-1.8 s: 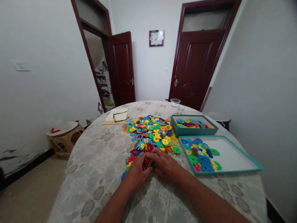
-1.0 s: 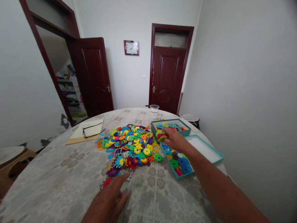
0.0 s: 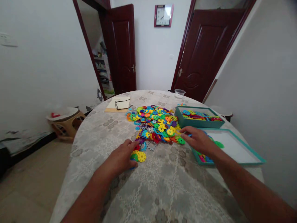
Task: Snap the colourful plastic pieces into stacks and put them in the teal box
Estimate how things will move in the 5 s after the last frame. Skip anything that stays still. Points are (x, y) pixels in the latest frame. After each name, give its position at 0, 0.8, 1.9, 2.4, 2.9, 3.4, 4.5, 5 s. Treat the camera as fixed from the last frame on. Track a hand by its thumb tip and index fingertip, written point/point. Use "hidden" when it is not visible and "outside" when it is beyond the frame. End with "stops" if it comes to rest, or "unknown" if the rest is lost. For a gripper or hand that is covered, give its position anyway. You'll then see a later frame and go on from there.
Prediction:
stack of yellow, blue and green flower discs: (137, 156) (137, 156) (143, 150) (145, 152) (165, 138) hidden (216, 148) (216, 148)
left hand: (135, 163)/(140, 143) (137, 161)/(141, 148) (143, 151)/(144, 152) (144, 144)/(146, 145) (142, 149)/(143, 148) (142, 162)/(144, 148) (137, 151)/(139, 146) (145, 157)/(148, 157)
right hand: (183, 134)/(181, 134) (148, 160)/(146, 156) (152, 151)/(152, 153) (146, 153)/(144, 153) (165, 140)/(163, 136) (194, 130)/(194, 127) (156, 154)/(153, 154) (153, 152)/(150, 151)

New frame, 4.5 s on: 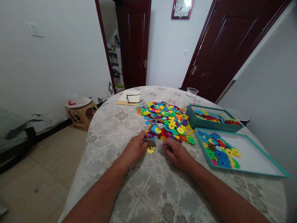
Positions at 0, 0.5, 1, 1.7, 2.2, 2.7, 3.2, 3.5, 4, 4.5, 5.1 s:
stack of grey, blue and purple gear pieces: (151, 143) (159, 147) (166, 146) (164, 145) (165, 146) (167, 146) (169, 148) (168, 148) (168, 147) (166, 147) (165, 146)
left hand: (146, 144)/(150, 140) (155, 151)/(158, 152) (149, 147)/(151, 143) (156, 146)/(158, 148) (149, 142)/(153, 138) (149, 145)/(150, 143) (146, 143)/(148, 143) (145, 143)/(147, 144) (158, 146)/(160, 149) (163, 157)/(166, 145) (160, 152)/(162, 137)
right hand: (166, 150)/(163, 149) (164, 147)/(161, 146) (164, 147)/(162, 141) (168, 148)/(165, 145) (168, 149)/(164, 147) (169, 149)/(168, 149) (168, 151)/(167, 150) (168, 151)/(167, 151) (168, 150)/(167, 148) (170, 152)/(164, 143) (167, 152)/(162, 144)

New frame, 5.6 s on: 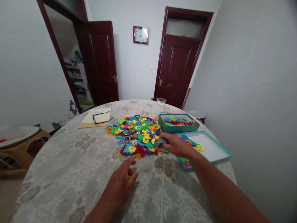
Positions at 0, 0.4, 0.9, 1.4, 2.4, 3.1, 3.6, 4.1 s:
stack of grey, blue and purple gear pieces: (161, 143) (189, 120) (188, 124) stops
bunch of mostly red plastic pieces: (141, 150) (141, 150) (141, 150) (141, 150) (146, 160) (144, 164) (153, 155) (139, 173)
left hand: (135, 173)/(136, 157) (130, 169)/(130, 158) (121, 163)/(122, 154) (124, 169)/(127, 153) (128, 170)/(131, 162) (138, 175)/(139, 162) (136, 173)/(137, 163) (137, 176)/(138, 174)
right hand: (163, 145)/(160, 143) (189, 120)/(190, 119) (180, 130)/(178, 130) (145, 160)/(143, 149) (149, 163)/(150, 163) (150, 165)/(144, 164) (155, 155)/(152, 158) (143, 170)/(140, 167)

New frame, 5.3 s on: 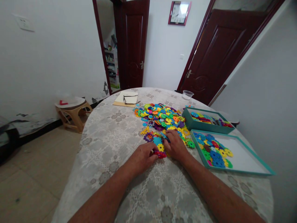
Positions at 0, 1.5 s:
left hand: (158, 156)/(159, 155) (145, 143)/(149, 140)
right hand: (166, 140)/(164, 137) (162, 158)/(156, 154)

